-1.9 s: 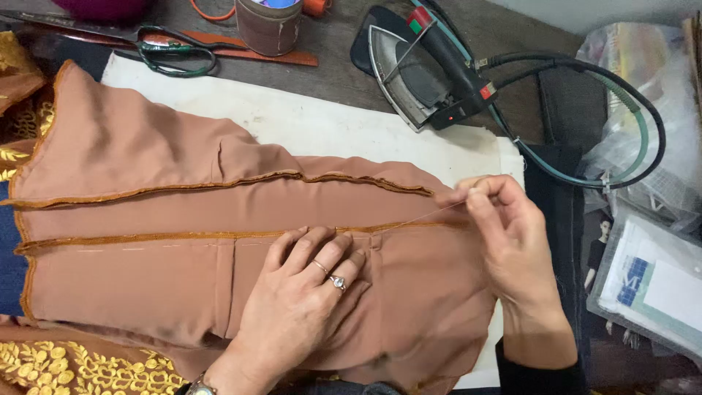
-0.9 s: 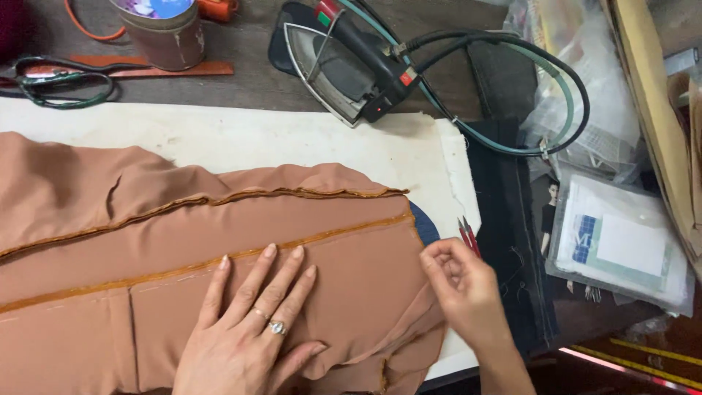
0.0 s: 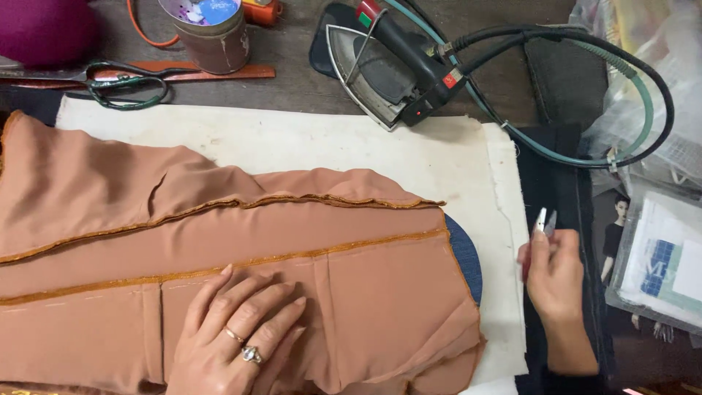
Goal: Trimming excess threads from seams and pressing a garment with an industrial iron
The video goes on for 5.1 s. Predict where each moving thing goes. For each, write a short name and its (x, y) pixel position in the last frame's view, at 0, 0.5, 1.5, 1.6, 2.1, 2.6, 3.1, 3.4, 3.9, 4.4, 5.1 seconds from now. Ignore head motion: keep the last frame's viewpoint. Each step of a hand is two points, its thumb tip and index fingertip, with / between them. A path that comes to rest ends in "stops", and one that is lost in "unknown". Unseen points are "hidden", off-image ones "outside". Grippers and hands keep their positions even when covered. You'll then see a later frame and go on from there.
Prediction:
red thread snips: (544, 227) (470, 258) (473, 263) (472, 263) (470, 257) (506, 253) (369, 255) (348, 249) (381, 226) (362, 232) (394, 281)
tan garment with gold embroidery: (186, 261) (186, 261) (186, 261) (186, 261) (186, 261) (186, 261) (186, 261) (186, 261) (186, 261) (186, 261) (202, 254)
left hand: (300, 323)/(303, 300) (319, 305)/(323, 280) (317, 298)/(323, 276) (319, 296)/(323, 276) (318, 296)/(324, 275) (321, 303)/(326, 278) (317, 321)/(318, 297) (314, 326)/(329, 298) (303, 323)/(323, 300) (340, 324)/(330, 276) (345, 311)/(330, 279)
right hand: (539, 234)/(542, 245) (474, 273)/(469, 238) (458, 269)/(464, 243) (457, 269)/(462, 243) (455, 263)/(463, 243) (493, 252)/(498, 235) (354, 268)/(367, 258) (338, 263)/(352, 255) (365, 238)/(377, 247) (348, 245)/(359, 252) (366, 289)/(407, 299)

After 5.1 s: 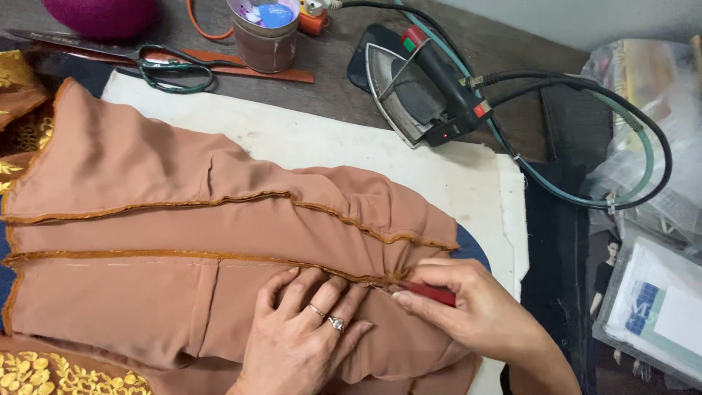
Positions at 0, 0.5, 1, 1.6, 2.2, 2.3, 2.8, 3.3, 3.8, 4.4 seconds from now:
red thread snips: (426, 291) (459, 333) (482, 270) (500, 263) (456, 282) (456, 281) (447, 280) (447, 279) (522, 266) (473, 257)
left hand: (370, 315)/(362, 282) (373, 301)/(387, 274) (377, 287)/(379, 280) (386, 273)/(378, 260) (388, 271)/(374, 258) (386, 270)/(366, 260) (388, 269)/(378, 255) stops
right hand: (394, 296)/(433, 310) (429, 342)/(408, 342) (449, 270)/(450, 275) (468, 257)/(472, 271) (445, 284)/(451, 253) (446, 284)/(451, 261) (436, 282)/(444, 260) (436, 279)/(441, 259) (501, 259)/(495, 255) (456, 261)/(460, 261)

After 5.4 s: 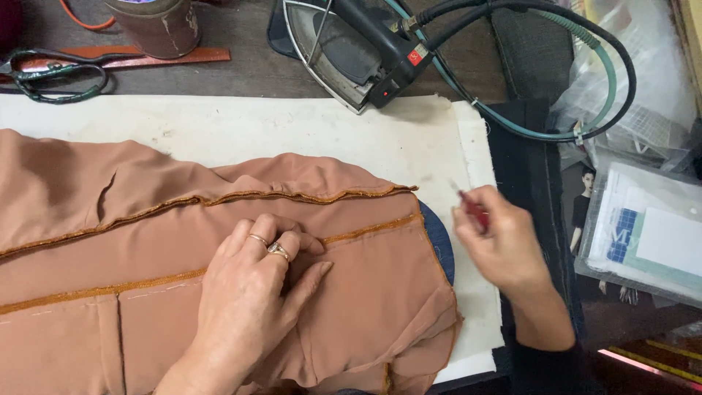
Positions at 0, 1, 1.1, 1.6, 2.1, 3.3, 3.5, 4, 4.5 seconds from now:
red thread snips: (472, 207) (482, 209) (466, 221) (420, 231) (406, 231) (408, 221) (453, 200) (406, 228) (422, 233)
left hand: (325, 263)/(312, 251) (327, 259)/(311, 250) (327, 260)/(313, 250) (313, 269)/(352, 236) (318, 266)/(340, 229) stops
right hand: (455, 215)/(462, 212) (462, 210)/(470, 219) (443, 227)/(451, 222) (406, 232)/(395, 227) (388, 237)/(394, 226) (384, 226)/(388, 237) (438, 197)/(442, 200) (386, 242)/(397, 241) (403, 247)/(403, 229)

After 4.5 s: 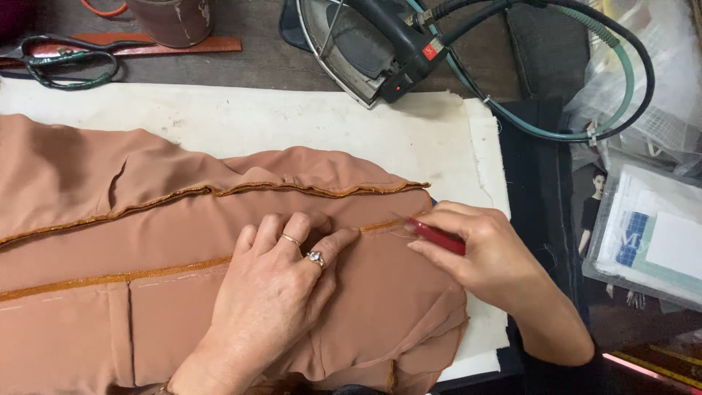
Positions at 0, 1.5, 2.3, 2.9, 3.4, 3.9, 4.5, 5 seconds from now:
red thread snips: (432, 234) (393, 224) (387, 235) (406, 227) (382, 239) (375, 241) (394, 232) (559, 185)
left hand: (327, 265)/(349, 229) (332, 259)/(339, 226) (333, 263)/(319, 233) (330, 266)/(309, 242) (331, 267)/(309, 244) (330, 269)/(307, 249) (286, 293)/(282, 272) (279, 294)/(276, 276)
right hand: (412, 248)/(413, 229) (375, 229)/(379, 226) (363, 251)/(364, 234) (382, 242)/(392, 246) (359, 253)/(372, 258) (354, 257)/(368, 263) (354, 248)/(345, 253) (520, 182)/(532, 189)

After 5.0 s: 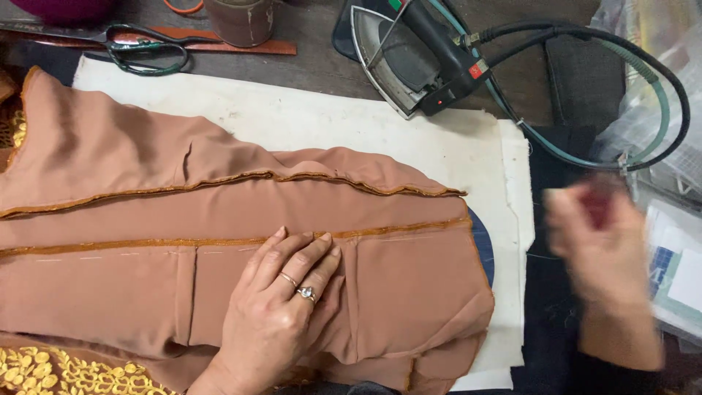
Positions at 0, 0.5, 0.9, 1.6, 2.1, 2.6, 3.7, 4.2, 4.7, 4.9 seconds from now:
red thread snips: (598, 201) (453, 219) (309, 236) (336, 239) (338, 249) (341, 255) (224, 245) (208, 228) stops
tan garment with gold embroidery: (222, 232) (222, 232) (222, 232) (222, 232) (222, 232) (222, 232) (222, 232) (222, 232) (211, 216) (210, 217)
left hand: (339, 265)/(340, 248) (225, 317)/(224, 290) (152, 304)/(146, 274) (140, 295)/(137, 265) (91, 313)/(99, 293) (137, 283)/(146, 264) (123, 271)/(120, 256) (157, 242)/(146, 236) stops
right hand: (559, 196)/(570, 203) (543, 209)/(544, 221) (288, 244)/(305, 252) (324, 247)/(333, 236) (328, 257)/(337, 241) (330, 264)/(337, 248) (200, 253)/(222, 265) (187, 242)/(192, 246) stops

